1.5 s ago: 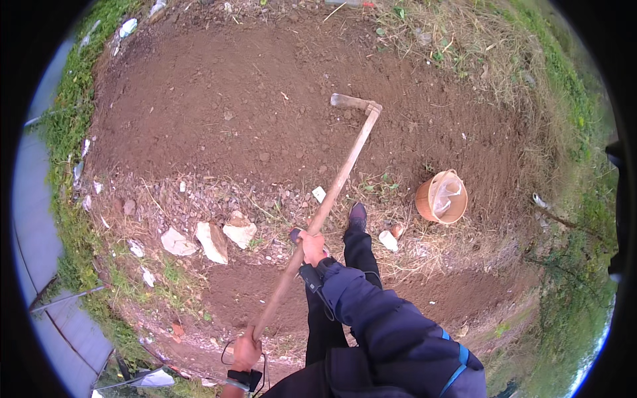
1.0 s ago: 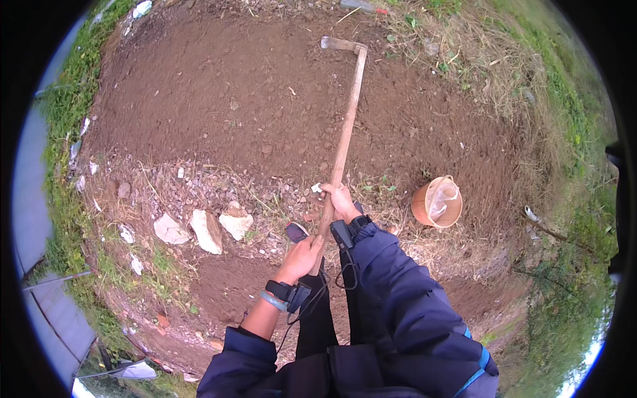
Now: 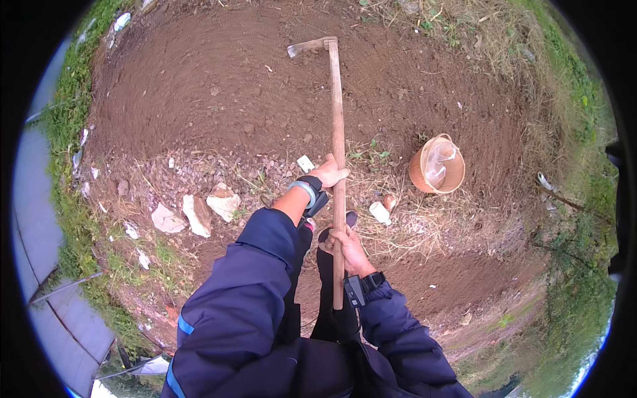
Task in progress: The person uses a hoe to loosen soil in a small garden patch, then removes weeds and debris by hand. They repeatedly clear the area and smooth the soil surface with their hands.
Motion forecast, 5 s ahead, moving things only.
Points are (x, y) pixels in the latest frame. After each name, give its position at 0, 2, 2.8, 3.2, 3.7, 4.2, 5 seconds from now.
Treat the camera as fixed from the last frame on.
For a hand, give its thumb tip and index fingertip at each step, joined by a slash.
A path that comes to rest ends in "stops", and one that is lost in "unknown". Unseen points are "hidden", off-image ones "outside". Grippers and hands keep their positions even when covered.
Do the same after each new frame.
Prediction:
long wooden-handled hoe: (338, 144) (272, 150) (452, 188) (485, 185) (481, 165) (480, 157) (413, 159)
left hand: (351, 171)/(332, 161) (296, 138)/(298, 149) (456, 184)/(451, 188) (486, 179)/(479, 178) (488, 171)/(480, 175) (484, 163)/(470, 164) (427, 161)/(422, 167)
right hand: (332, 232)/(329, 226) (291, 250)/(293, 240) (508, 273)/(504, 265) (542, 277)/(535, 264) (532, 258)/(525, 249) (537, 267)/(533, 255) (497, 253)/(494, 247)

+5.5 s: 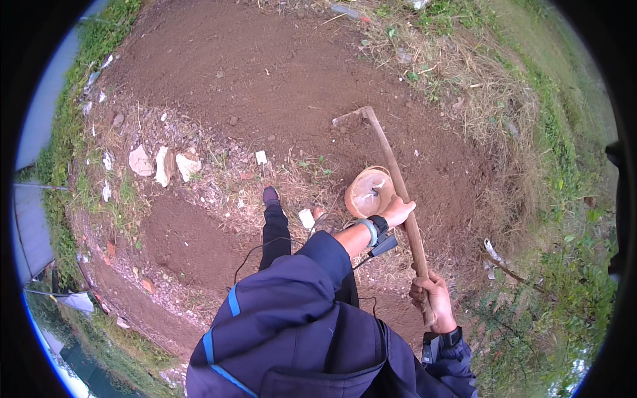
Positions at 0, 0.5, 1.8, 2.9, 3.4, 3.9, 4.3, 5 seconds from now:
long wooden-handled hoe: (398, 184) (404, 146) (412, 183) (321, 150) (370, 142) (343, 172) (348, 173) (289, 158)
left hand: (414, 202)/(403, 206) (406, 163)/(398, 164) (414, 191)/(409, 196) (218, 219)/(218, 215) (276, 192)/(278, 183) (227, 223)/(231, 210) (229, 214)/(235, 200) (150, 201)/(157, 188)
right hand: (416, 280)/(415, 271) (391, 216)/(392, 216) (397, 257)/(395, 253) (284, 162)/(283, 167) (347, 146)/(345, 148) (304, 178)/(302, 181) (315, 174)/(313, 179) (235, 161)/(232, 164)

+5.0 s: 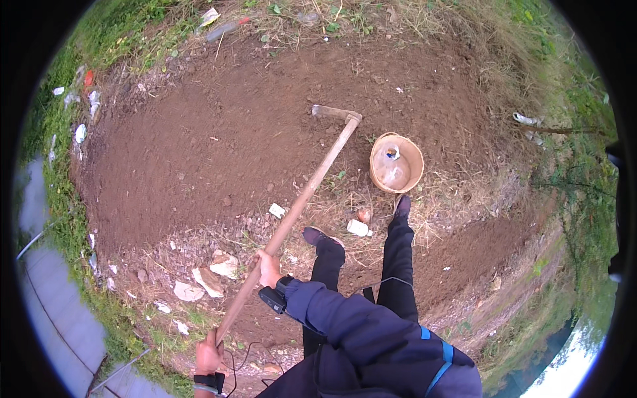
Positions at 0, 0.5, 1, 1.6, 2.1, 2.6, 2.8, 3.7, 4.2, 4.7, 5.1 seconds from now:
long wooden-handled hoe: (299, 206) (363, 163) (329, 183) (421, 130) (444, 132) (384, 158) (394, 156) (473, 134) (452, 146) (451, 156) (464, 107)
left hand: (222, 342)/(218, 329) (295, 262)/(291, 248) (229, 304)/(226, 288) (346, 220)/(346, 202) (389, 213)/(387, 199) (244, 260)/(246, 242) (265, 242)/(267, 226) (423, 190)/(424, 174) (406, 227)/(405, 213) (376, 241)/(378, 226) (430, 177)/(430, 165)
right hand: (257, 250)/(257, 255) (344, 169)/(346, 174) (285, 212)/(285, 216) (387, 144)/(387, 148) (418, 141)/(416, 144) (323, 178)/(323, 182) (342, 168)/(342, 173) (452, 134)/(453, 138) (427, 154)/(426, 158) (418, 168)/(417, 171) (442, 109)/(440, 115)

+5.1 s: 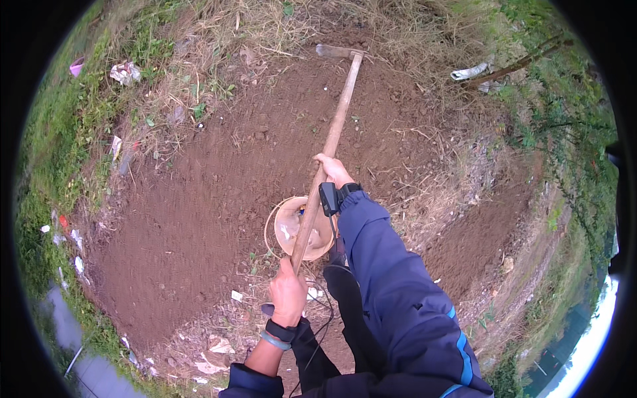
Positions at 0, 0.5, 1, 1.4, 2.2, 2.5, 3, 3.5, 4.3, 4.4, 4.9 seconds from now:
long wooden-handled hoe: (331, 146) (310, 186) (336, 122) (283, 185) (252, 262) (261, 246) (237, 288) (307, 279) (361, 267) (363, 266) (287, 259)
left hand: (294, 278)/(286, 268) (270, 339)/(261, 329) (295, 250)/(285, 235) (272, 331)/(263, 327) (209, 386)/(203, 378) (211, 360)/(205, 352) (195, 393)/(190, 386) (218, 348)/(216, 340) (200, 320)/(201, 313) (196, 321)/(197, 316) (179, 314)/(183, 318)
right hand: (313, 160)/(314, 167) (283, 234)/(283, 237) (316, 135)/(318, 142) (264, 226)/(275, 227) (221, 313)/(224, 315) (229, 282)/(230, 287) (207, 332)/(209, 335) (275, 290)/(275, 293) (301, 316)/(301, 316) (306, 313)/(307, 314) (302, 305)/(299, 301)

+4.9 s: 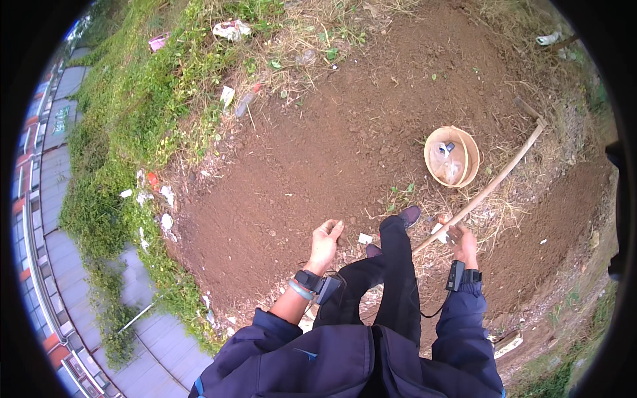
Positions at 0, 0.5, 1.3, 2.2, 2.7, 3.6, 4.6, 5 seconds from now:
left hand: (342, 221)/(345, 227) (314, 133)/(313, 148) (325, 109)/(327, 106) (342, 122)/(341, 124) (353, 80)/(367, 72) (353, 111)/(359, 106) (351, 125)/(351, 121) (388, 123)/(396, 117)
right hand: (461, 224)/(454, 223) (441, 101)/(432, 102) (360, 121)/(365, 121) (360, 140)/(365, 137) (372, 129)/(382, 122) (371, 154)/(372, 142) (365, 155)/(374, 151) (375, 159)/(379, 158)

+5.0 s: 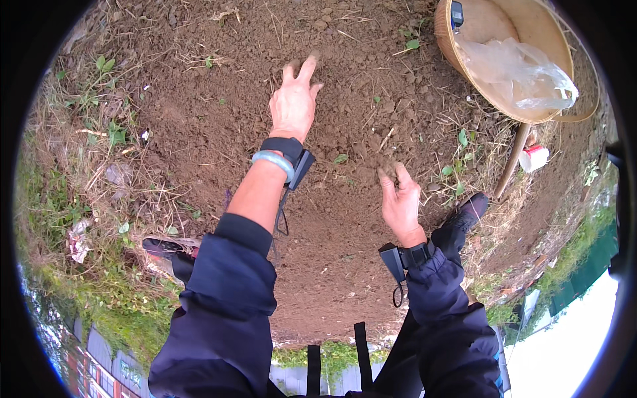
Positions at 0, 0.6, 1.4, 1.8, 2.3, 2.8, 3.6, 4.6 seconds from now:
small green leaf: (340, 158) (340, 158) (340, 158) (340, 158) (340, 158) (340, 158) (340, 158) (321, 110)
left hand: (317, 84)/(314, 59) (303, 119)/(282, 109) (326, 120)/(313, 112) (280, 189)/(261, 176) (315, 195)/(313, 171) (326, 133)/(311, 122) (329, 173)/(317, 164) (320, 116)/(306, 117)
right hand: (383, 176)/(383, 164) (364, 151)/(361, 140) (408, 113)/(413, 86) (363, 191)/(341, 188) (337, 193)/(329, 179) (378, 117)/(355, 94) (364, 202)/(372, 200) (405, 135)/(414, 123)

